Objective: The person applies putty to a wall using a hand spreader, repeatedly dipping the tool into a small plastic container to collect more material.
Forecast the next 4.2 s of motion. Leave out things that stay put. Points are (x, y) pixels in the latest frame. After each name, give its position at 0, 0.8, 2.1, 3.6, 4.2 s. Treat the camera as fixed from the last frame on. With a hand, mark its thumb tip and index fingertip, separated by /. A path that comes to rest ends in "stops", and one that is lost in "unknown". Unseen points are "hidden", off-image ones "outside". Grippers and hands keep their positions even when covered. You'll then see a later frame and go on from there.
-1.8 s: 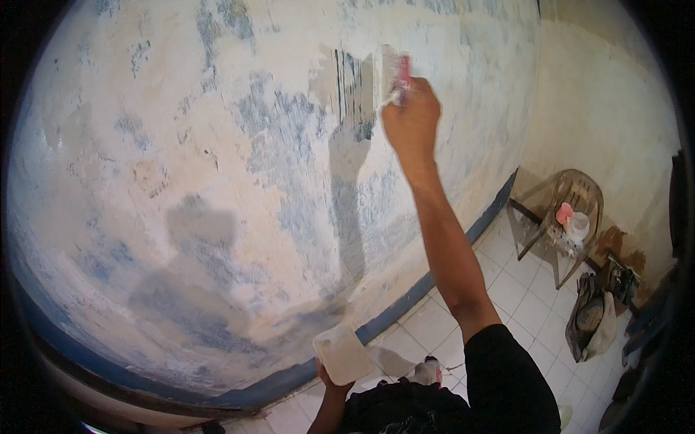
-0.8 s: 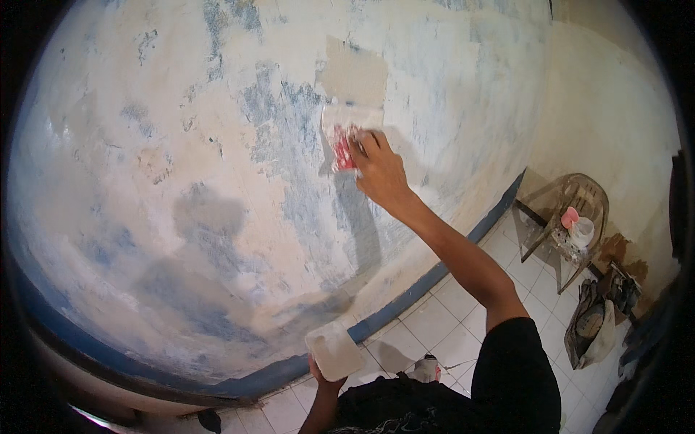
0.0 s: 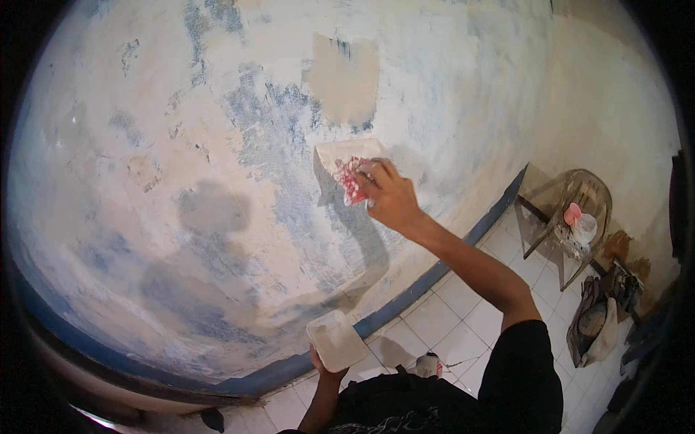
red putty spreader: (351, 170) (353, 179) (348, 184) (361, 140) (364, 162)
right hand: (370, 195)/(356, 175) (368, 204)/(353, 187) (366, 208)/(352, 189) (379, 162)/(369, 146) (379, 185)/(365, 166)

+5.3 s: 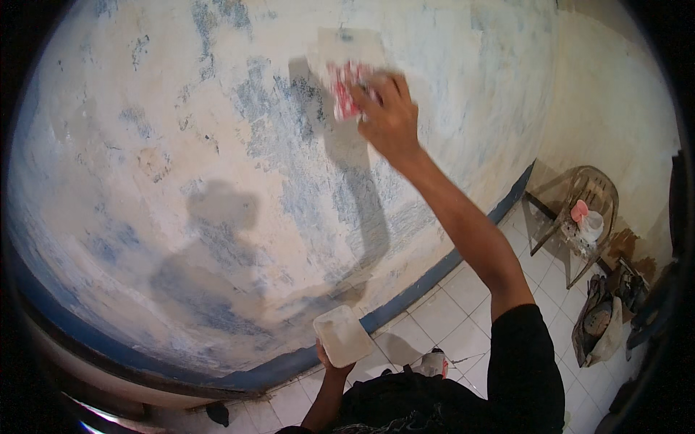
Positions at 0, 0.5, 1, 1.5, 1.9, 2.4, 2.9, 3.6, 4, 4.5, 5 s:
red putty spreader: (349, 81) (360, 211) (369, 52) (376, 190) (343, 148) (373, 288) (405, 324) (447, 334) (432, 339) (423, 317) (422, 316)
white plastic putty container: (342, 336) (339, 332) (342, 332) (337, 333) (341, 333) (357, 338) (402, 336) (444, 343) (433, 346) (417, 344) (401, 341)
left hand: (316, 339)/(334, 323) (312, 335)/(331, 319) (316, 334)/(333, 318) (311, 336)/(327, 321) (313, 337)/(330, 321) (329, 339)/(352, 328) (385, 334)/(398, 317) (424, 344)/(436, 324) (415, 346)/(428, 331) unknown
right hand: (367, 108)/(351, 86) (368, 229)/(358, 221) (384, 78)/(372, 57) (385, 210)/(374, 198) (350, 163)/(341, 158) (390, 304)/(381, 286) (416, 334)/(419, 322) (455, 342)/(458, 327) (443, 340)/(437, 330) (431, 317)/(432, 303) (426, 318)/(432, 307)

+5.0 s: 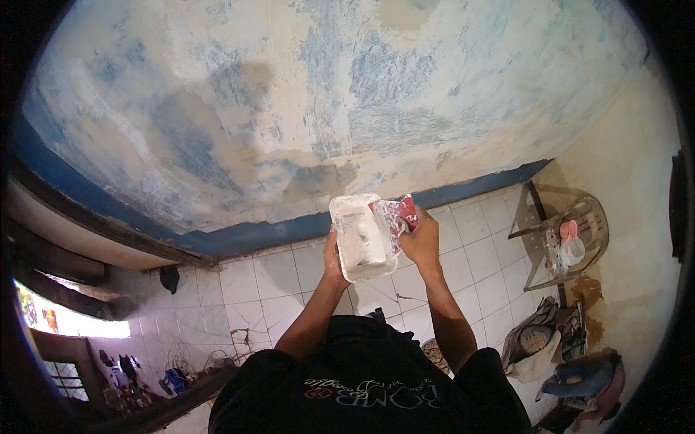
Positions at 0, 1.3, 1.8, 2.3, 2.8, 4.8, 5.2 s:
red putty spreader: (393, 218) (364, 234) (382, 223) (386, 220) (360, 236) (370, 232) (368, 233)
left hand: (333, 227)/(361, 218) (340, 240)/(360, 219) (339, 243)/(361, 222) (333, 238)/(356, 218) (336, 240)/(356, 223) (326, 231)/(355, 219) (335, 237)/(357, 221)
right hand: (396, 222)/(406, 215) (379, 242)/(385, 228) (391, 233)/(391, 212) (392, 234)/(391, 214) (373, 249)/(372, 232) (378, 239)/(380, 219) (377, 245)/(378, 222)

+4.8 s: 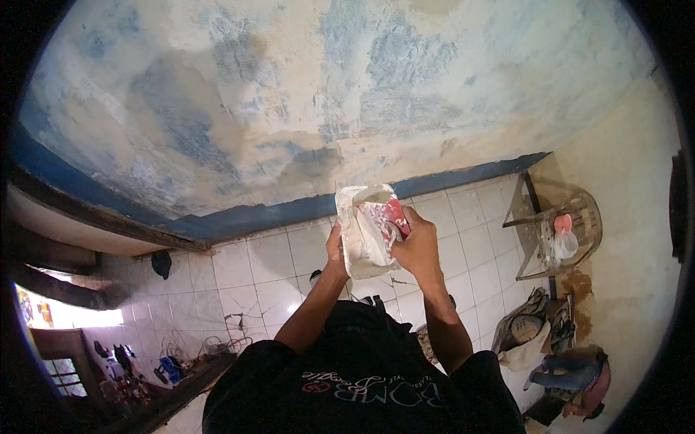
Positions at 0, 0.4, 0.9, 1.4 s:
red putty spreader: (383, 222) (382, 223) (386, 225) (369, 228)
right hand: (391, 230)/(394, 208) (391, 237)/(392, 212) (394, 236)/(398, 213) (382, 246)/(383, 220)

